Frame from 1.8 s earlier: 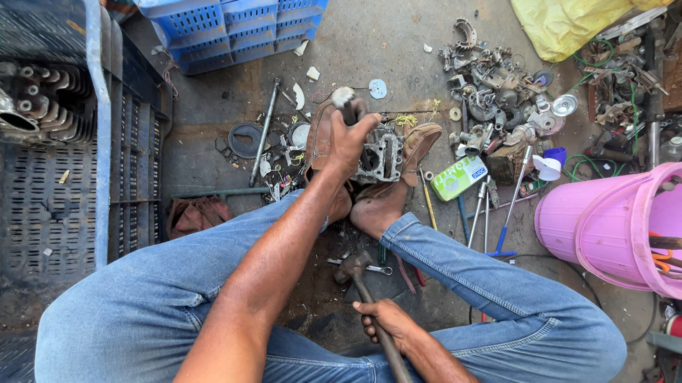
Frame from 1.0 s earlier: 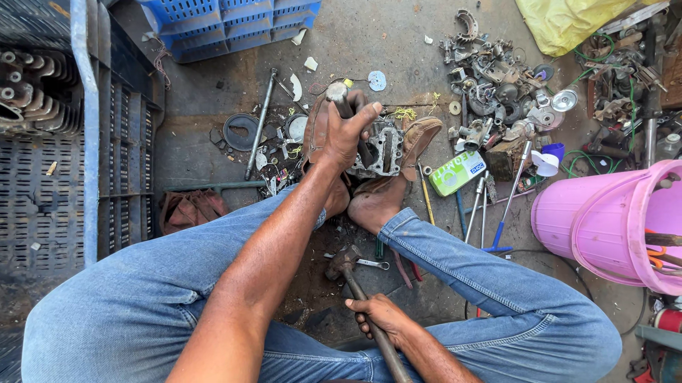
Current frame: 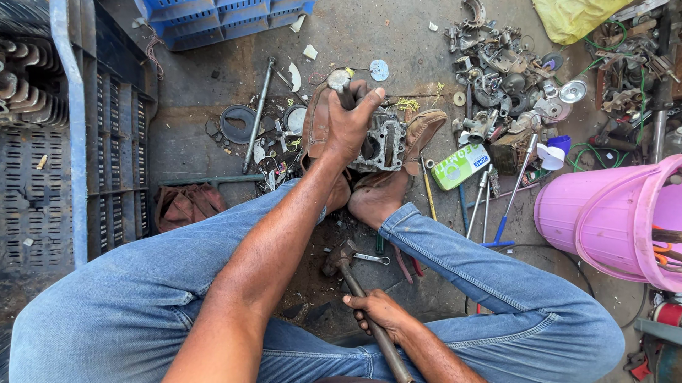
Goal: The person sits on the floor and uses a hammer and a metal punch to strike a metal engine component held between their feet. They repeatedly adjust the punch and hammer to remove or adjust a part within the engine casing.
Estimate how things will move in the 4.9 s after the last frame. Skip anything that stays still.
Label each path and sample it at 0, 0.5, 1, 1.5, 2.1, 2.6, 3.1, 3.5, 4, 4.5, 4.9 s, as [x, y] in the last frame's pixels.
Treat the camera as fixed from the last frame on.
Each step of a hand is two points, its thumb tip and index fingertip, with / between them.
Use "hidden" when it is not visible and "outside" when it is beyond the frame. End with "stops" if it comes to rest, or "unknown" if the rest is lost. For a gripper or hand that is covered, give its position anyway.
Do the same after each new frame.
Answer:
sledge hammer with metal handle: [354, 285] [353, 285] [366, 279] [552, 213] [447, 153] [491, 227] [464, 241] [459, 241] [470, 235] [479, 229] [465, 241]
steel punch chisel: [346, 99] [354, 99] [359, 103] [366, 116] [383, 121] [361, 109] [369, 113] [371, 108] [405, 130] [405, 123] [368, 89]
left hand: [381, 91]/[363, 111] [391, 94]/[367, 113] [391, 100]/[375, 119] [393, 112]/[385, 116] [403, 112]/[400, 105] [393, 100]/[384, 113] [398, 109]/[392, 120] [399, 106]/[392, 119] [425, 127]/[417, 130] [421, 117]/[417, 108] [399, 91]/[383, 108]
right hand: [345, 299]/[360, 309] [345, 299]/[358, 307] [358, 291]/[375, 301] [520, 268]/[493, 251] [479, 183]/[486, 182] [508, 278]/[483, 290] [476, 279]/[457, 295] [472, 280]/[452, 293] [571, 251]/[538, 249] [505, 274]/[485, 277] [478, 286]/[459, 296]

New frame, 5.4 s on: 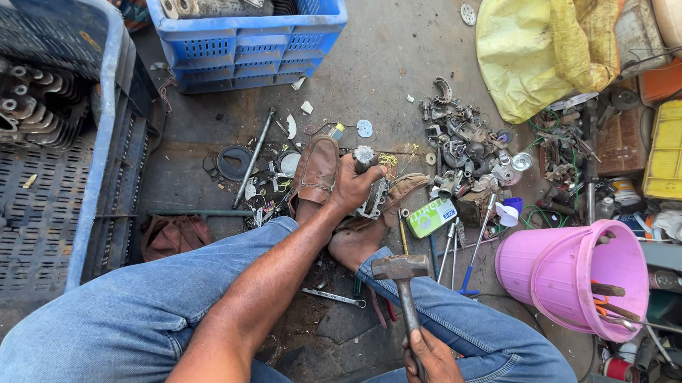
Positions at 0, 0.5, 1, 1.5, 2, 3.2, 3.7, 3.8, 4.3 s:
sledge hammer with metal handle: [405, 295] [405, 292] [443, 276] [497, 253] [477, 261] [616, 219] [463, 217] [479, 234] [390, 286]
steel punch chisel: [362, 164] [365, 160] [395, 195] [386, 174] [365, 159] [377, 163] [395, 178] [386, 170] [368, 159]
left hand: [383, 168]/[373, 176] [387, 170]/[374, 175] [403, 200]/[400, 196] [402, 184]/[397, 179] [385, 168]/[370, 174] [395, 167]/[384, 174] [406, 182]/[394, 180] [400, 174]/[389, 176] [386, 168]/[375, 174]
right hand: [418, 330]/[406, 348] [418, 327]/[407, 344] [546, 341]/[525, 314] [495, 293]/[469, 301] [483, 299]/[456, 305] [550, 295]/[522, 293] [466, 266]/[457, 279] [483, 283]/[466, 294] [398, 318]/[391, 331]

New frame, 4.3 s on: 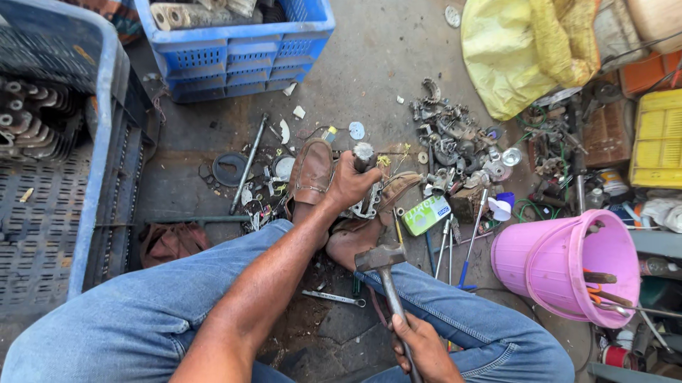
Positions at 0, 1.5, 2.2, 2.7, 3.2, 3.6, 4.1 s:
sledge hammer with metal handle: [388, 285] [317, 318] [327, 319] stops
steel punch chisel: [361, 161] [335, 147] [337, 152] [339, 152] [335, 155] [336, 153] [306, 134]
yellow-shaft screwdriver with green handle: [356, 285] [356, 285] [356, 285] [357, 289] [364, 294] [362, 302] [336, 296]
left hand: [379, 169]/[369, 175] [359, 153]/[346, 162] [359, 158]/[347, 168] [359, 159]/[349, 169] [357, 160]/[346, 170] [357, 158]/[348, 167] [327, 131]/[323, 139]
right hand: [398, 316]/[391, 329] [326, 347]/[343, 333] [358, 316]/[366, 304] [346, 305]/[363, 311] [351, 311]/[363, 309] [369, 346]/[381, 358] [320, 302]/[335, 313]

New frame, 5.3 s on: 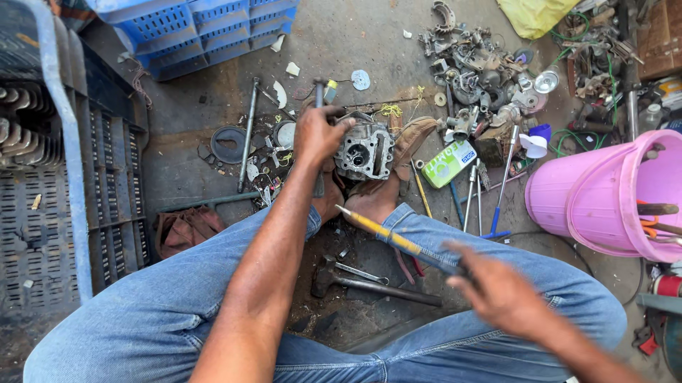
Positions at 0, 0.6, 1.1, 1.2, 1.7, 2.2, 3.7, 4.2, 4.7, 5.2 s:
steel punch chisel: [319, 133] [326, 109] [328, 107] [329, 107] [328, 106] [326, 106] [328, 107] [326, 106] [333, 111] [336, 111]
yellow-shaft screwdriver with green handle: [405, 245] [416, 175] [381, 150] [379, 152] [401, 184] [415, 200] [371, 156] [404, 198] [408, 200] [406, 185]
left hand: [352, 123]/[339, 110] [361, 137]/[348, 124] [362, 137]/[347, 127] [362, 136]/[347, 127] [361, 135]/[347, 127] [361, 134]/[347, 126] [357, 133]/[347, 128] [356, 132]/[346, 126] [356, 167]/[339, 122] [352, 166]/[341, 119]
right hand: [450, 282]/[443, 249] [493, 202]/[455, 179] [436, 156]/[437, 147] [436, 160]/[435, 149] [451, 219]/[442, 197] [471, 245]/[450, 220] [412, 158]/[425, 158] [453, 243]/[439, 214] [457, 247]/[442, 216] [456, 216]/[439, 190]

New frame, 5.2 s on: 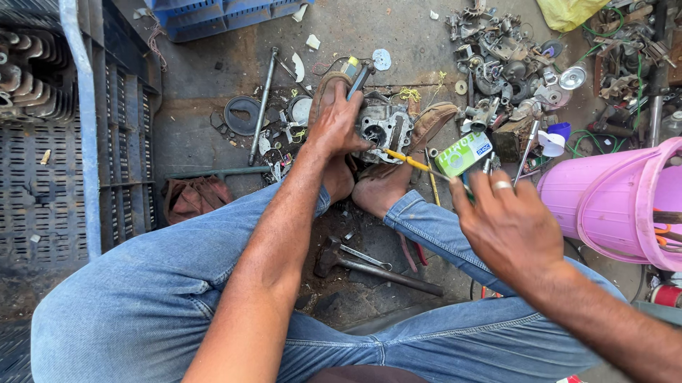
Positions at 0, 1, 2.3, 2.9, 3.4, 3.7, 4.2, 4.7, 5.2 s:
steel punch chisel: [355, 89] [348, 89] [301, 110] [340, 94] [358, 73] [364, 71] [346, 79] [313, 95] [302, 88]
yellow-shaft screwdriver with green handle: [426, 168] [372, 204] [375, 216] [381, 227] [378, 272] [404, 260] [473, 253] stops
left hand: [366, 148]/[359, 98] [363, 115]/[358, 103] [327, 131]/[334, 121] [346, 119]/[351, 115] [357, 103]/[363, 96] [364, 102]/[369, 94] [411, 49]/[419, 41] [336, 102]/[344, 90] [331, 115]/[332, 107]
right hand: [475, 205]/[459, 176] [380, 250]/[386, 237] [392, 268]/[394, 255] [403, 277]/[407, 268] [424, 286]/[416, 269] [422, 275]/[416, 263] [376, 173]/[388, 109] [385, 159]/[393, 90] [381, 172]/[400, 100]

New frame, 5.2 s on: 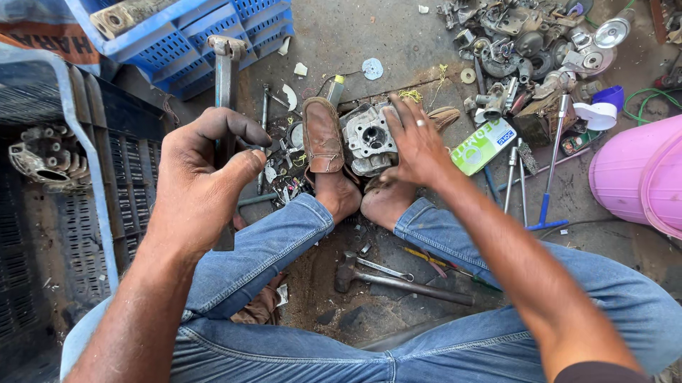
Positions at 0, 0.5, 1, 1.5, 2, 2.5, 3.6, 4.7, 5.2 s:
steel punch chisel: [225, 138] [223, 140] [224, 142] [228, 140] [228, 137] [231, 136] [237, 141] [261, 138] [272, 167]
left hand: [261, 156]/[261, 148] [261, 158]/[262, 150] [262, 158]/[264, 149] [265, 160]/[265, 152] [261, 159]/[263, 151] [266, 162]/[268, 152] [271, 166]/[272, 158] [293, 188]/[284, 121] [291, 169]/[291, 161]
right hand: [384, 182]/[388, 107] [345, 165]/[405, 122] [351, 173]/[394, 124] [346, 176]/[400, 120] [361, 171]/[383, 103] [394, 168]/[355, 129] [349, 165]/[398, 113] [380, 181]/[377, 120] [390, 297]/[398, 275]

